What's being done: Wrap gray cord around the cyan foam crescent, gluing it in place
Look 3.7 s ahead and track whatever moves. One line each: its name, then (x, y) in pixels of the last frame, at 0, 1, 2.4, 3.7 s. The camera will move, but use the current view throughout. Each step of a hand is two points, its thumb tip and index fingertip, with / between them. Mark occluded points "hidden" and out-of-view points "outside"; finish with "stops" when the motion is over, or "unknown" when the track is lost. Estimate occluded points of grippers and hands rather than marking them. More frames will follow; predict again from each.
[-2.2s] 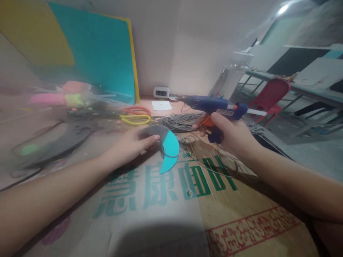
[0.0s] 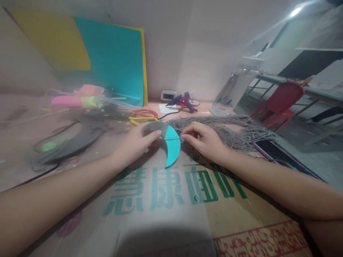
cyan foam crescent partly wrapped in gray cord: (171, 138) (175, 147) (177, 157) (178, 156)
left hand: (162, 132)/(159, 136) (168, 141)/(164, 144) (170, 150)/(167, 152) (170, 142)/(164, 148)
right hand: (182, 136)/(182, 138) (181, 134)/(180, 135) (179, 139)/(178, 144) (184, 129)/(181, 131)

